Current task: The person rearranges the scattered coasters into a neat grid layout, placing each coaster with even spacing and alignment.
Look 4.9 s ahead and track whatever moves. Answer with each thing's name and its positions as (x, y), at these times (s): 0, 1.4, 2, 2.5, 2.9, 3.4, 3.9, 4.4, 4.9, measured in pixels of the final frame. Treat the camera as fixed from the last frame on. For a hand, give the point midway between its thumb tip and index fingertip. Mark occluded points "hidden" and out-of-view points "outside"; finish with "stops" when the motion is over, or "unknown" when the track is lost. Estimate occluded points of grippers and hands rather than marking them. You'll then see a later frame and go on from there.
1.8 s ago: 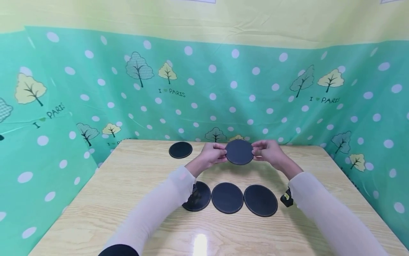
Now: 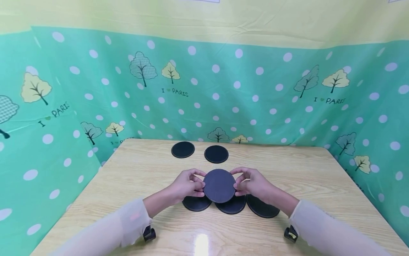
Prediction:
round black coaster: (219, 186) (198, 222) (192, 231) stops
left hand: (203, 182) (180, 215) (173, 224) (174, 225) (175, 224) (175, 224) (177, 211) (182, 187) (189, 167)
right hand: (231, 181) (211, 214) (204, 223) (205, 226) (205, 226) (205, 226) (211, 208) (213, 184) (220, 164)

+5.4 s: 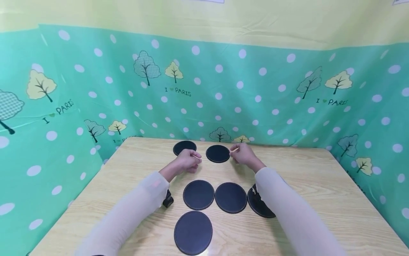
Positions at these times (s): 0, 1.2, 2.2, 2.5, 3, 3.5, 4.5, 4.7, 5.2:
round black coaster: (218, 154) (218, 153) (216, 152) (216, 150) (217, 149) (218, 150) (221, 156) (221, 158) (221, 163)
left hand: (198, 161) (205, 150) (205, 148) (204, 147) (205, 147) (205, 147) (208, 154) (208, 155) (207, 160)

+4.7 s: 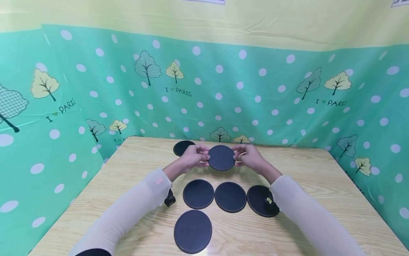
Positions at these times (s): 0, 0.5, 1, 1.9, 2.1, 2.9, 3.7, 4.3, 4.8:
round black coaster: (221, 158) (221, 162) (221, 171) (220, 195) (220, 201) (225, 217) (231, 229) (232, 232) (232, 236)
left hand: (208, 155) (207, 159) (206, 168) (205, 189) (205, 195) (209, 212) (215, 222) (218, 225) (218, 228)
right hand: (231, 154) (231, 158) (232, 166) (231, 189) (232, 194) (237, 209) (240, 221) (242, 224) (241, 227)

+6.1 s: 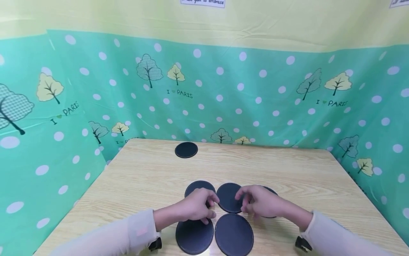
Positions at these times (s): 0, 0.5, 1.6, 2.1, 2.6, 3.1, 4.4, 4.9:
left hand: (215, 213) (198, 182) (176, 155) (173, 151) (173, 146) (174, 146) (176, 146) (178, 148)
right hand: (238, 206) (225, 179) (205, 153) (198, 150) (195, 148) (193, 148) (196, 148) (198, 149)

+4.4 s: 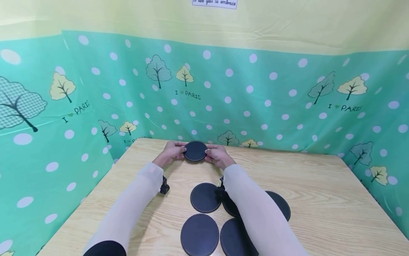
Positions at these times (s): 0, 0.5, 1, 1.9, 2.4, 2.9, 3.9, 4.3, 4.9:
round black coaster: (196, 151) (197, 152) (202, 153) (215, 158) (223, 163) (230, 168) (243, 182) (249, 189) (259, 201)
left hand: (183, 147) (185, 149) (190, 150) (201, 156) (209, 160) (215, 165) (228, 179) (234, 185) (244, 195)
right hand: (203, 150) (205, 150) (210, 151) (224, 155) (232, 159) (239, 164) (253, 177) (260, 183) (269, 194)

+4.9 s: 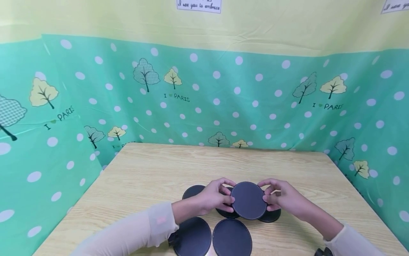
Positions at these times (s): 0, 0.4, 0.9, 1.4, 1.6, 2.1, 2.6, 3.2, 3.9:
round black coaster: (249, 200) (256, 211) (264, 221) (267, 231) (267, 234) (273, 240) (274, 244) stops
left hand: (234, 195) (240, 207) (246, 216) (251, 224) (251, 227) (255, 232) stops
right hand: (259, 193) (266, 203) (273, 212) (277, 221) (277, 224) (283, 229) (286, 235) (284, 237) (285, 233)

